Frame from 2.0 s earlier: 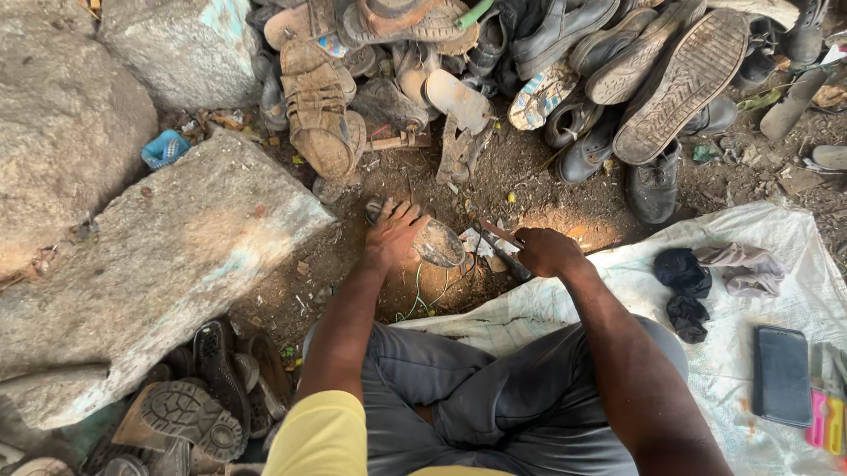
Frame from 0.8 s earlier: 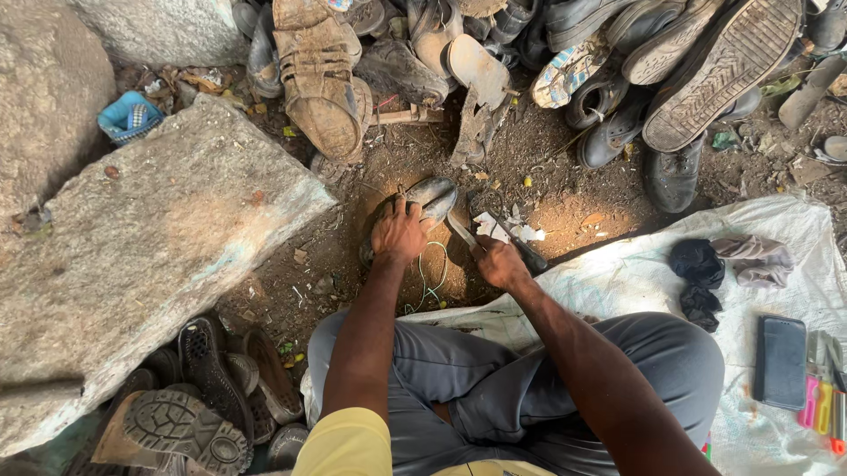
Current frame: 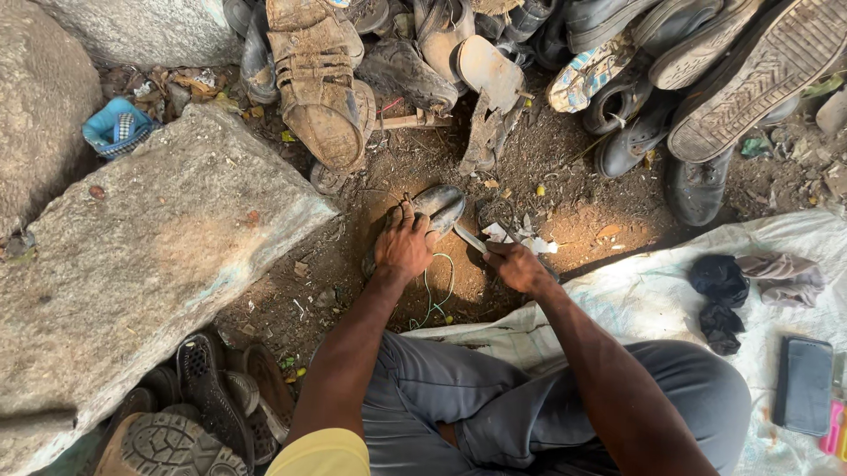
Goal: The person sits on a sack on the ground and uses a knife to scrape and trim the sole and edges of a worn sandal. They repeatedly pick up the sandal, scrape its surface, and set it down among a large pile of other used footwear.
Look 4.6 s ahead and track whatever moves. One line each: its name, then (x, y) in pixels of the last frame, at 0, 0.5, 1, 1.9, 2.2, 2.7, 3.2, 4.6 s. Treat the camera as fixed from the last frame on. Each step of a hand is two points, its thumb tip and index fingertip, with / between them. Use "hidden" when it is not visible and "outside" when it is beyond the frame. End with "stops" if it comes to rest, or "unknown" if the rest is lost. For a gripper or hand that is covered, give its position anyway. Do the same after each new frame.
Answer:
knife with blue handle: (476, 243) (480, 239) (470, 241) (459, 255) (468, 250) (456, 268) (456, 266) (447, 300)
worn grey-black shoe: (421, 221) (422, 221) (427, 225) (431, 226) (432, 234) (434, 231) (438, 231) (441, 225)
left hand: (432, 234)/(423, 212) (427, 235)/(424, 206) (436, 246)/(427, 226) (439, 239)/(430, 217) (446, 229)/(435, 219) (446, 225)/(436, 217) (447, 227)/(438, 222) (451, 220)/(441, 214)
right hand: (490, 246)/(488, 245) (497, 251)/(488, 240) (475, 249)/(477, 255) (457, 266)/(462, 263) (468, 260)/(476, 258) (452, 281)/(462, 268) (452, 276)/(455, 273) (447, 321)/(457, 296)

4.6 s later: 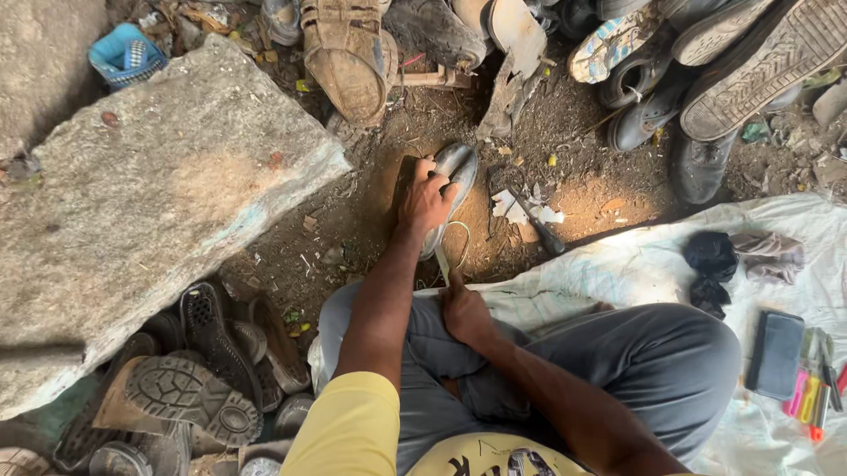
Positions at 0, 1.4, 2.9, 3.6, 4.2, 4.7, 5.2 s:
knife with blue handle: (445, 268) (454, 258) (471, 246) (463, 257) (459, 262) (450, 265) (490, 236)
worn grey-black shoe: (443, 193) (434, 201) (437, 186) (433, 186) (435, 182) (434, 184) (422, 173)
left hand: (454, 188)/(444, 182) (454, 213)/(462, 179) (456, 176)/(457, 171) (452, 174)/(456, 173) (453, 171)/(456, 169) (452, 172)/(457, 172) (473, 205)/(462, 179)
right hand: (444, 289)/(455, 264) (458, 265)/(462, 259) (472, 261)/(478, 243) (461, 273)/(470, 253) (455, 282)/(469, 260) (447, 282)/(454, 267) (490, 246)/(501, 243)

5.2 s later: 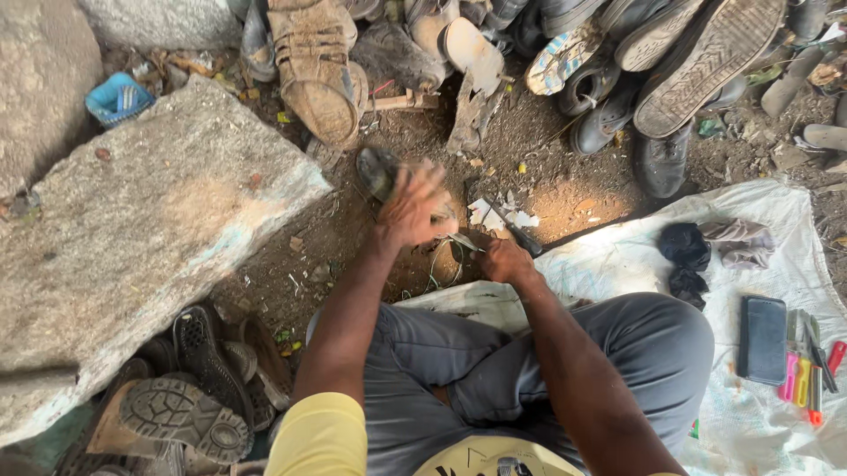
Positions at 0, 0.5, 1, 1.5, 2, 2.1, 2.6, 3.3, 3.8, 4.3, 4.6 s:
knife with blue handle: (471, 246) (459, 236) (472, 227) (469, 230) (462, 241) (467, 239) (463, 221) (465, 249) (463, 222) (456, 234) (453, 235)
worn grey-black shoe: (397, 192) (396, 179) (395, 231) stops
left hand: (448, 217)/(436, 194) (458, 214)/(451, 189) (464, 205)/(440, 188) (457, 201)/(434, 189) (453, 197)/(431, 194) (450, 196)/(430, 197) (448, 194)/(427, 198) (446, 191)/(428, 197) stops
right hand: (472, 255)/(483, 251) (459, 250)/(465, 244) (476, 237)/(486, 243) (473, 244)/(484, 262) (464, 258)/(471, 252) (471, 254)/(477, 250) (464, 236)/(468, 220) (467, 263)/(467, 256) (463, 238)/(469, 220) (455, 249)/(461, 234) (451, 253)/(458, 240)

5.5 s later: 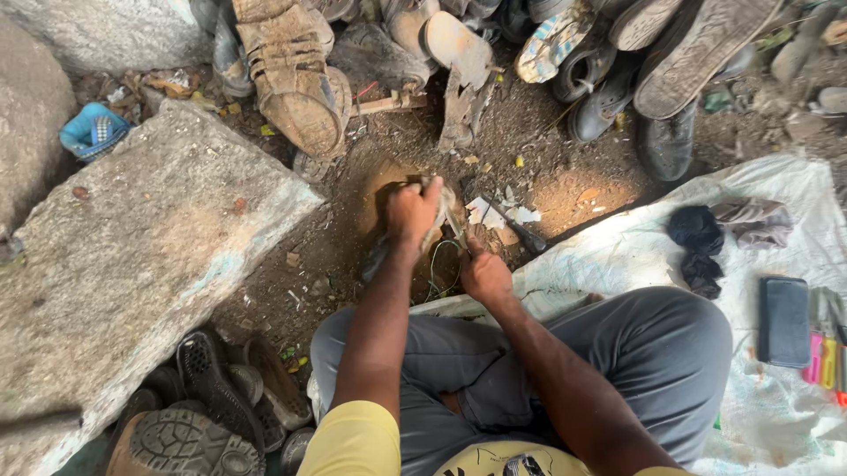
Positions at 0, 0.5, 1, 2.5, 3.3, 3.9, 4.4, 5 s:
knife with blue handle: (459, 231) (453, 239) (465, 241) (492, 203) (454, 222) (505, 194) (666, 110) (585, 82)
worn grey-black shoe: (404, 231) (421, 232) (418, 227) (418, 222) (410, 196) (464, 183) (628, 68) hidden
left hand: (436, 183)/(425, 203) (449, 197)/(417, 185) (446, 199)/(412, 180) (427, 244)/(395, 215) (426, 197)/(403, 219) (379, 225)/(366, 249) (414, 264)/(363, 224) (415, 266)/(373, 230)
right hand: (462, 253)/(468, 238) (456, 253)/(462, 238) (472, 253)/(476, 240) (495, 222)/(499, 219) (442, 250)/(456, 231) (483, 210)/(486, 212) (636, 114)/(633, 117) (578, 105)/(578, 102)

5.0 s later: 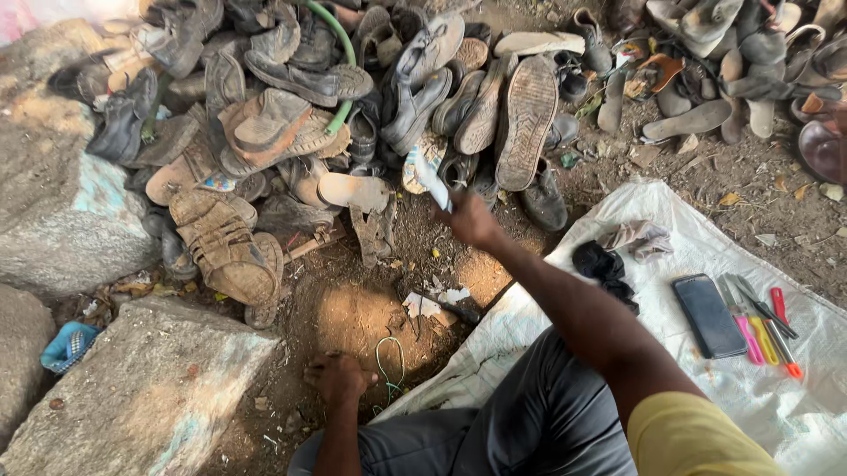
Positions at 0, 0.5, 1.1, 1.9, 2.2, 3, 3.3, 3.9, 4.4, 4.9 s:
knife with blue handle: (438, 192) (462, 286) (343, 361) (388, 324) (402, 251) (402, 227) (403, 229) (387, 291) (389, 300) (358, 301)
flat beige sandal sole with torn upper: (353, 192) (353, 192) (353, 192) (353, 192) (353, 192) (339, 198) (332, 261) (335, 327) (361, 319) (361, 312)
left hand: (377, 380)/(331, 360) (361, 361)/(320, 357) (366, 357)/(347, 358) (377, 362)/(362, 333) (401, 344)/(397, 319) (348, 233)/(342, 237) (332, 288)/(332, 290) (322, 332)/(284, 319) (344, 315)/(335, 304) (345, 315)/(337, 308)
right hand: (438, 210)/(443, 205) (458, 297)/(470, 295) (377, 359)/(377, 357) (398, 357)/(394, 349) (400, 282)/(399, 281) (403, 245)/(403, 248) (400, 245)/(402, 250) (409, 307)/(402, 293) (405, 311)/(396, 294) (380, 320)/(372, 305)

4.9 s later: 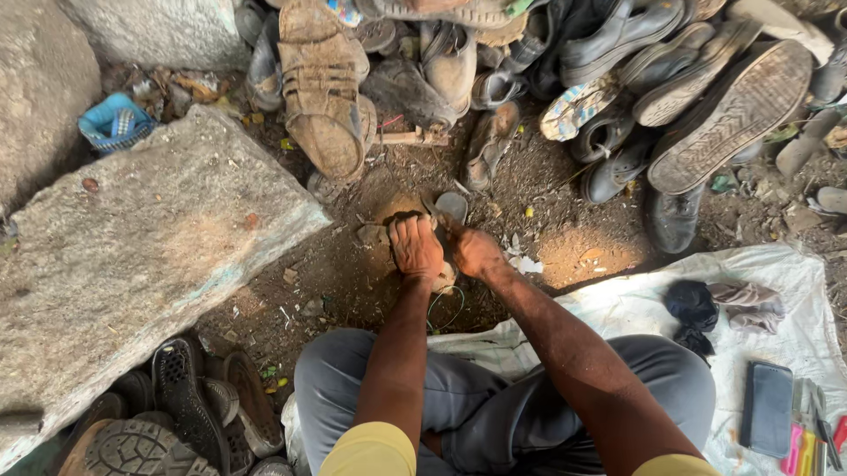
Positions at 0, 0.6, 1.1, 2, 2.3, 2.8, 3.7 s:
knife with blue handle: (441, 219) (447, 240) (448, 256) (450, 250) (455, 246) (442, 249) (451, 261)
flat beige sandal sole with torn upper: (446, 234) (442, 228) (443, 234) (439, 259) (439, 260) (452, 238) (453, 236)
left hand: (429, 228)/(425, 218) (429, 232)/(420, 217) (422, 229)/(416, 218) (417, 252)/(401, 232) (418, 282)/(414, 237) (425, 256)/(426, 248) (420, 240)/(407, 227)
right hand: (454, 248)/(451, 230) (461, 273)/(455, 256) (459, 270)/(459, 256) (459, 272)/(457, 262) (459, 271)/(461, 256) (466, 281)/(463, 260) (456, 284)/(458, 259)

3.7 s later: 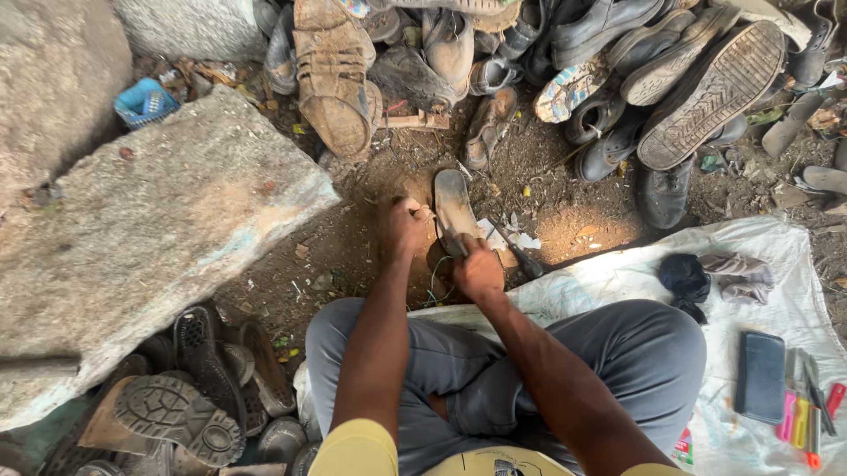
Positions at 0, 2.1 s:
knife with blue handle: (453, 234) (547, 159)
left hand: (422, 215)/(411, 203) (399, 226)/(390, 206)
right hand: (458, 256)/(460, 233) (535, 184)/(537, 172)

